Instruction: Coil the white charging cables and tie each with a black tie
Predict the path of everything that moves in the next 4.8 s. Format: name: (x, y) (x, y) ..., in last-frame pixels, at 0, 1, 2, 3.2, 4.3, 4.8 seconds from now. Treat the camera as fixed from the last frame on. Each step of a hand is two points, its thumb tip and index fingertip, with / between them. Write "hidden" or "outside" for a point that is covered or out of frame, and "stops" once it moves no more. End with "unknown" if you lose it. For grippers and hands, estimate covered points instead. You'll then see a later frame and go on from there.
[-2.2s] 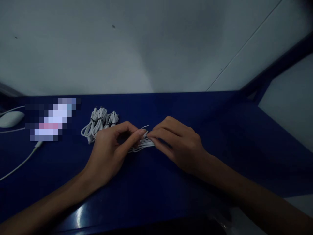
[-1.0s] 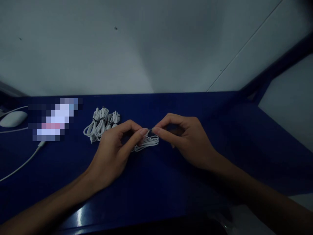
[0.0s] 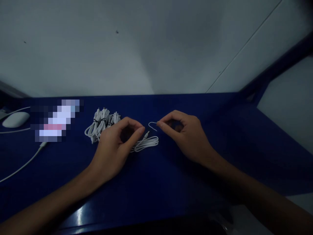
white USB charging cable: (146, 143) (146, 144) (146, 141) (146, 136) (148, 138) (153, 137)
thin white twist tie: (151, 125) (160, 125) (159, 126) hidden hidden hidden
left hand: (147, 129)/(144, 131) (149, 146)/(150, 132) (153, 140)/(150, 138) (149, 131)/(149, 118) (149, 133)/(151, 123) (151, 131)/(159, 126)
right hand: (158, 123)/(158, 127) (163, 124)/(168, 129) (161, 120)/(163, 129) (152, 128)/(156, 125) (149, 133)/(153, 134) (151, 131)/(156, 132)

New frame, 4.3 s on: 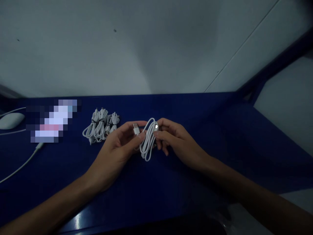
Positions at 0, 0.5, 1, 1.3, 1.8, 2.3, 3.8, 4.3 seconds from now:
white USB charging cable: (148, 139) (152, 138) (151, 132) (150, 133) (147, 136) (151, 140) (152, 137) (150, 132)
left hand: (149, 133)/(150, 124) (151, 132)/(159, 127) (142, 126)/(150, 128) (138, 121)/(145, 131) (136, 120)/(153, 126) (147, 129)/(158, 132) (146, 130)/(156, 127) (148, 129)/(152, 132)
right hand: (149, 133)/(152, 135) (151, 131)/(155, 133) (155, 127)/(157, 115) (155, 123)/(153, 123) (157, 121)/(145, 125) (152, 131)/(153, 136) (152, 127)/(153, 135) (152, 124)/(153, 132)

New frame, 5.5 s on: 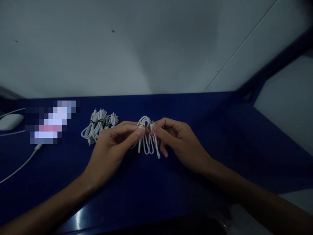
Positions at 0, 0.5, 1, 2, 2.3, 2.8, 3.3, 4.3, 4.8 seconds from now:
right hand: (150, 127)/(151, 137) (146, 135)/(150, 137) stops

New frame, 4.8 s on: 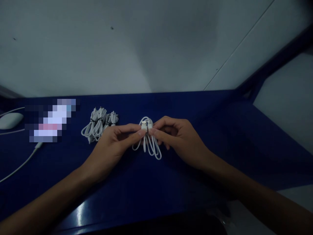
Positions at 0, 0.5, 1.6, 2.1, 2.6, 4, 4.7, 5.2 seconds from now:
white USB charging cable: (149, 138) (149, 138) (149, 138) (148, 135) (150, 135) (149, 136) (148, 134) (148, 131)
left hand: (147, 133)/(154, 128) (147, 134)/(154, 129) (145, 132)/(154, 129) (136, 120)/(141, 132) (143, 127)/(148, 123) (134, 133)/(158, 130) (139, 124)/(155, 127) (135, 122)/(148, 127)
right hand: (148, 131)/(152, 137) (148, 132)/(150, 136) (148, 131)/(150, 136) (157, 121)/(161, 129) (162, 111)/(161, 123) (153, 118)/(151, 129) (156, 116)/(152, 124) (156, 116)/(158, 130)

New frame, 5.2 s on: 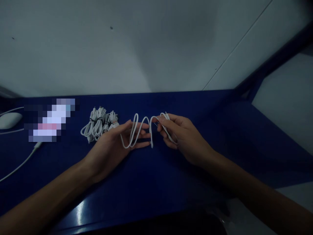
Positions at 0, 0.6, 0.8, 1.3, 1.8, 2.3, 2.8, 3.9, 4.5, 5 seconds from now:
white USB charging cable: (148, 130) (147, 127) (146, 125) (144, 126) (141, 126) (143, 125) (144, 125) (147, 127) (145, 126) (144, 127)
left hand: (134, 122)/(147, 126) (129, 116)/(147, 118) (127, 117)/(143, 116) (127, 117)/(142, 120) (125, 116)/(139, 117) (125, 117)/(141, 120) (127, 118)/(143, 123) (133, 121)/(145, 124) (130, 118)/(142, 121) (130, 117)/(141, 121)
right hand: (155, 115)/(157, 130) (163, 110)/(157, 115) (166, 108)/(158, 111) (163, 110)/(156, 117) (165, 110)/(159, 119) (169, 108)/(164, 117) (168, 108)/(164, 117) (169, 108)/(166, 117) (165, 110)/(159, 116) (162, 112)/(156, 119)

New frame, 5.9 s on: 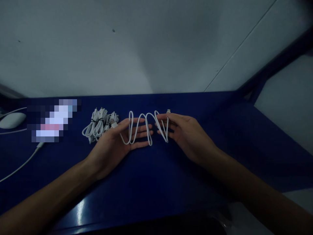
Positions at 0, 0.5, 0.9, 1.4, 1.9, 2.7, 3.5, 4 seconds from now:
white USB charging cable: (145, 127) (148, 128) (147, 129) (146, 128) (146, 127) (144, 132) (143, 138) (141, 133)
left hand: (132, 119)/(145, 121) (140, 124)/(145, 120) (136, 123)/(148, 122) (132, 124)/(146, 121) (131, 123)/(145, 119) (133, 125)/(149, 120) (142, 126)/(160, 133) (137, 120)/(153, 119)
right hand: (163, 112)/(156, 118) (166, 109)/(155, 112) (161, 111)/(154, 117) (164, 109)/(158, 115) (165, 108)/(160, 114) (158, 116)/(151, 121) (149, 127)/(147, 127) (152, 121)/(151, 124)

